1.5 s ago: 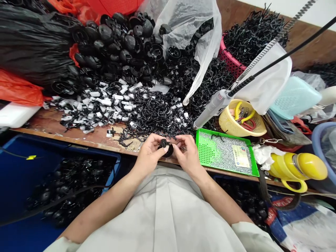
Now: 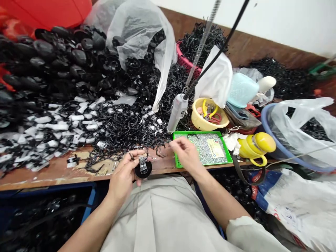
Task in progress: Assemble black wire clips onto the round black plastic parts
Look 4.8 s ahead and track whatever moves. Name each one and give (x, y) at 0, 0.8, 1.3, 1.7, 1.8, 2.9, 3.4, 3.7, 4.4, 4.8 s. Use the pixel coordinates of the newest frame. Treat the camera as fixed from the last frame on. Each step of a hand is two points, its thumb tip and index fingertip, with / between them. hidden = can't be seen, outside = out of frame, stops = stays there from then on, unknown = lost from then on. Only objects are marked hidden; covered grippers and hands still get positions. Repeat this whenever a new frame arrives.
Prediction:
round black plastic part: (143, 168) (151, 174) (138, 170) (137, 168) (137, 168) (137, 168) (127, 167) stops
left hand: (142, 160)/(145, 155) (149, 161)/(151, 163) (133, 160)/(138, 160) (133, 158)/(137, 160) (133, 158)/(137, 160) (134, 158)/(137, 160) (121, 157)/(125, 159) (122, 156)/(123, 161) stops
right hand: (173, 144)/(174, 147) (186, 145)/(189, 149) (147, 158)/(147, 155) (147, 163)/(143, 158) (147, 163)/(142, 159) (143, 167)/(142, 168) (148, 146)/(145, 145) (144, 114)/(140, 110) (147, 120)/(141, 117) (152, 134)/(147, 132)

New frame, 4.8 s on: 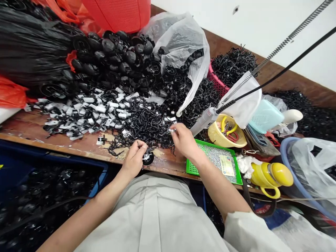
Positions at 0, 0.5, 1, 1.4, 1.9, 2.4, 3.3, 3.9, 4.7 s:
round black plastic part: (148, 157) (147, 158) (154, 157) (151, 159) (154, 161) (156, 160) (161, 173) (175, 156) (184, 157)
grey electric screwdriver: (204, 120) (204, 120) (204, 120) (204, 120) (204, 120) (204, 120) (204, 120) (204, 120) (222, 118)
small black and white clip: (172, 130) (171, 131) (177, 142) (169, 157) (167, 153) (162, 155) hidden hidden hidden
left hand: (146, 146)/(146, 150) (146, 146)/(146, 150) (155, 147)/(153, 151) (151, 148)/(150, 152) (145, 143)/(156, 153) (161, 163)/(159, 153) (165, 172)/(166, 165) (181, 155)/(176, 148) (191, 156)/(184, 151)
right hand: (173, 133)/(169, 130) (178, 139)/(172, 136) (176, 148)/(172, 143) (167, 164)/(168, 153) (164, 162)/(166, 146) (159, 168)/(156, 150) (167, 169)/(166, 169) (206, 143)/(203, 144) (202, 128)/(205, 121)

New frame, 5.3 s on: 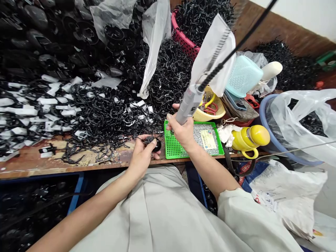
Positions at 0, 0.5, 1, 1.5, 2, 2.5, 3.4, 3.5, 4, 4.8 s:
round black plastic part: (154, 145) (156, 148) stops
grey electric screwdriver: (188, 106) (196, 112) (197, 112) (196, 107) (197, 109) (200, 105) (193, 104) (193, 104) (194, 105) (195, 106)
left hand: (158, 142)/(152, 138) (160, 142)/(156, 140) (161, 143)/(155, 142) (160, 138)/(158, 142) (160, 138)/(158, 142) (160, 139)/(158, 142) (161, 140)/(158, 143) (160, 139)/(158, 142) (170, 154)/(160, 143) (169, 154)/(160, 144)
right hand: (168, 115)/(174, 107) (165, 124)/(169, 116) (169, 124)/(171, 115) (177, 115)/(181, 113) (177, 116)/(182, 112) (171, 115)/(174, 110) (174, 112)/(179, 111) (174, 113)/(179, 111) (175, 113)/(181, 107) (162, 121)/(167, 112)

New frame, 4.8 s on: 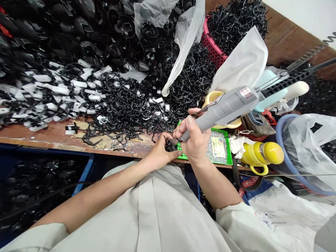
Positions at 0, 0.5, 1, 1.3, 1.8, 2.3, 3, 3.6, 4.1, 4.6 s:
grey electric screwdriver: (223, 111) (214, 121) (197, 117) (189, 110) (188, 100) stops
black clip with white block: (71, 129) (71, 129) (71, 129) (71, 129) (71, 129) (71, 129) (70, 133) (104, 133) (132, 141) (138, 144)
left hand: (181, 153)/(173, 141) (179, 155)/(174, 146) (29, 182)/outside (128, 149)/(128, 146) (120, 148)/(120, 147) (112, 149)/(109, 150) (57, 133)/(51, 129) (99, 137)/(97, 130) (130, 147)/(125, 148) (137, 151)/(138, 140)
right hand: (188, 119)/(192, 111) (179, 128)/(186, 124) (169, 127)/(173, 119) (167, 120)/(179, 109) (154, 143)/(152, 140) (132, 147)/(134, 148) (135, 149)/(138, 148) (144, 139)/(142, 135) (135, 143)/(136, 141) (141, 145)/(140, 145)

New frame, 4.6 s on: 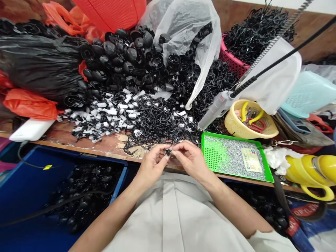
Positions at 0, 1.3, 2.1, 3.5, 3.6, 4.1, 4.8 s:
black clip with white block: (168, 152) (166, 153) (165, 148) (193, 157) (194, 156) (196, 153) (167, 171)
round black plastic part: hidden hidden hidden hidden (169, 96) (139, 115) (161, 173)
left hand: (170, 158)/(170, 148) (169, 159)/(169, 152) (168, 149)/(167, 145) (188, 104)/(184, 95) (182, 101)/(177, 92) (147, 117)/(138, 111) (159, 161)/(166, 161)
right hand: (174, 153)/(173, 153) (172, 156)/(167, 154) (164, 157)/(160, 148) (196, 164)/(198, 154) (196, 164)/(198, 155) (197, 161)/(200, 151) (165, 180)/(163, 167)

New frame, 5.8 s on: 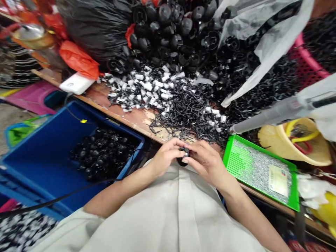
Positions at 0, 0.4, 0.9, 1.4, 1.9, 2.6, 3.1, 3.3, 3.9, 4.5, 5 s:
black clip with white block: (185, 152) (189, 150) (188, 149) (206, 145) (208, 145) (210, 145) (219, 144) (220, 142) (214, 147) (203, 137) (210, 142)
round black plastic part: (183, 158) (187, 155) (187, 152) (191, 147) (190, 143) (187, 137) stops
left hand: (186, 154)/(187, 148) (189, 152)/(191, 146) (192, 154)/(191, 145) (192, 149)/(193, 139) (202, 142)/(220, 137) (210, 149)/(207, 146) (216, 149)/(218, 147) (213, 147)/(213, 146) (219, 154)/(217, 143) (204, 143)/(205, 133) (209, 147)/(209, 139)
right hand: (186, 162)/(184, 148) (187, 159)/(188, 146) (190, 160)/(190, 143) (206, 151)/(205, 141) (213, 136)/(210, 136) (244, 146)/(239, 140) (223, 150)/(219, 143) (229, 148)/(226, 142) (221, 151)/(218, 148) (214, 142)/(211, 141) (221, 144)/(217, 145)

